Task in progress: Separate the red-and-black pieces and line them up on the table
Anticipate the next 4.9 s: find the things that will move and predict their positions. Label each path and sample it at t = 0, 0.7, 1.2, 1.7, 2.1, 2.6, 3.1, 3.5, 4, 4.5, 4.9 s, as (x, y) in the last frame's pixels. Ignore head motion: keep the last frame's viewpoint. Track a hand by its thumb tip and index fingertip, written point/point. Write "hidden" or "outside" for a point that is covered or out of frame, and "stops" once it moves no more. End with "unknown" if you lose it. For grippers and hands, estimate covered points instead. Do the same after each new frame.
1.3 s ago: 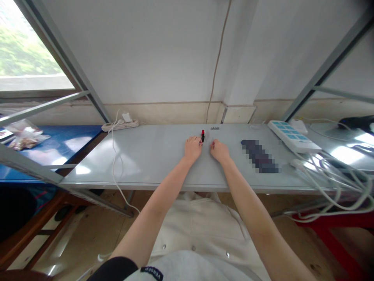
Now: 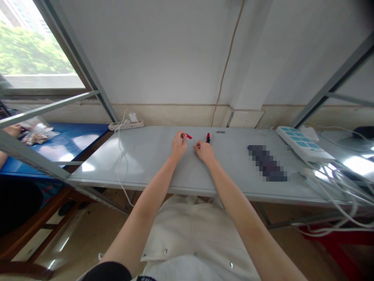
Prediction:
small red piece: (189, 137) (194, 138) (196, 136) (192, 138) (179, 136) (175, 138) stops
left hand: (186, 135)/(186, 136) (191, 139)/(194, 135) (191, 140)/(196, 134) (194, 141)/(194, 140) (181, 138)/(181, 138) (175, 141)/(174, 141) (174, 142)/(174, 141) (177, 140)/(172, 136) (206, 151)/(210, 145) (208, 148)/(212, 142) (206, 144)/(207, 144)
right hand: (195, 146)/(196, 146) (194, 144)/(195, 144) (195, 141)/(196, 142) (194, 143)/(194, 142) (194, 143)/(194, 142) (196, 141)/(196, 142) (221, 131)/(218, 134) (220, 143)/(217, 143) (217, 147)/(215, 146) (215, 147)/(215, 145) (214, 146)/(215, 145)

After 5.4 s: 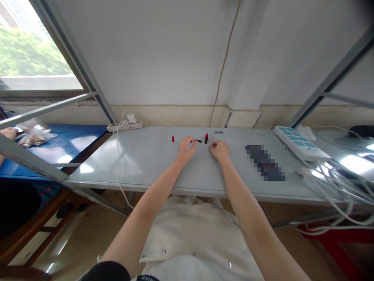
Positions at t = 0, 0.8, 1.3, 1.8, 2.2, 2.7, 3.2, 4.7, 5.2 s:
small black piece: (199, 141) (199, 140) (199, 140) (200, 138) (202, 140) (203, 138) (203, 139) (177, 138) (177, 139)
left hand: (196, 142)/(196, 142) (196, 141)/(196, 141) (196, 141)/(196, 141) (196, 145)/(199, 134) (196, 148)/(203, 137) (196, 148)/(202, 136) (199, 140)/(203, 134) (176, 136)/(177, 136) (175, 137)/(176, 136)
right hand: (211, 146)/(212, 146) (211, 146)/(212, 146) (204, 148)/(204, 147) (202, 148)/(203, 148) (202, 146)/(203, 146) (202, 144)/(204, 144) stops

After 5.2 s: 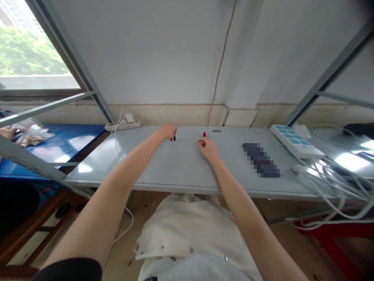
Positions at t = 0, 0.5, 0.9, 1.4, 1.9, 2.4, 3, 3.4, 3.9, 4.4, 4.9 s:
left hand: (173, 135)/(174, 135) (172, 136)/(175, 135) (183, 134)/(184, 133) (201, 143)/(205, 137) (204, 141)/(204, 140) (198, 141)/(198, 140) (194, 140)/(193, 140) (194, 139)/(193, 139) (195, 144)/(200, 135) (194, 147)/(200, 134) (194, 148)/(200, 135)
right hand: (199, 143)/(198, 143) (200, 142)/(199, 142) (205, 144)/(204, 145) (210, 144)/(210, 144) (209, 143)/(211, 142) (208, 143)/(210, 142) (205, 144)/(204, 144) (202, 146)/(202, 145) (201, 143)/(201, 144) (201, 141)/(202, 142) (202, 141)/(203, 142)

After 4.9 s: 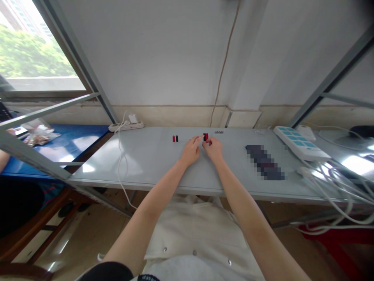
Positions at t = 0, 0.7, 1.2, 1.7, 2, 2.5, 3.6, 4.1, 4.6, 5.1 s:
small black piece: (205, 138) (203, 138) (203, 138) (203, 140) (203, 140) (204, 141) (183, 138) stops
left hand: (197, 148)/(204, 136) (197, 148)/(203, 135) (197, 148)/(203, 136) (197, 148)/(204, 137) (197, 148)/(204, 138) (202, 138)/(205, 135) (182, 136)/(185, 135) (179, 136)/(182, 137) stops

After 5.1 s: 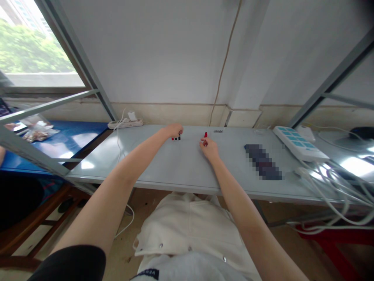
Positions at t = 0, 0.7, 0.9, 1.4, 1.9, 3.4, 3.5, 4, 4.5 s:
small red piece: hidden (206, 137) (206, 137) (205, 137) (198, 140) (194, 136) (194, 136) (194, 137) (199, 134)
left hand: (177, 135)/(181, 135) (200, 140)/(204, 135) (203, 142)/(206, 134) (205, 139)/(205, 139) (196, 141)/(197, 139) (192, 137)/(190, 137) (192, 138)/(190, 137) (191, 137)/(189, 137) (197, 144)/(198, 133)
right hand: (201, 143)/(200, 140) (209, 143)/(207, 143) (211, 143)/(209, 143) (209, 144)/(208, 143) (206, 146)/(206, 141) (210, 135)/(210, 136) stops

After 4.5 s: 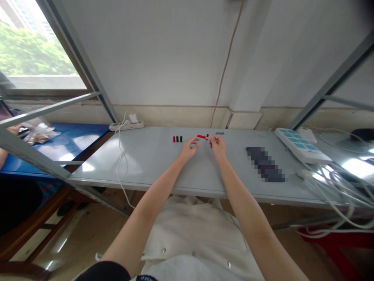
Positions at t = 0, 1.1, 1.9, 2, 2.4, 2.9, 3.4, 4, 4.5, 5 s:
small red piece: (202, 137) (203, 140) (198, 136) (194, 135) (185, 139) stops
left hand: (199, 146)/(200, 135) (195, 147)/(204, 136) (195, 134)/(197, 135) (192, 133)/(194, 133) (186, 137)/(185, 136) (185, 138)/(184, 137) (185, 137)/(184, 137) (199, 139)/(201, 135) (204, 143)/(208, 134) (204, 141)/(204, 141)
right hand: (211, 136)/(211, 139) (201, 144)/(201, 141) (201, 145)/(203, 138) (201, 145)/(203, 138) (202, 145)/(202, 140) (202, 146)/(201, 140) (202, 146)/(201, 140) (211, 145)/(211, 142) (209, 147)/(209, 141) (207, 147)/(209, 142)

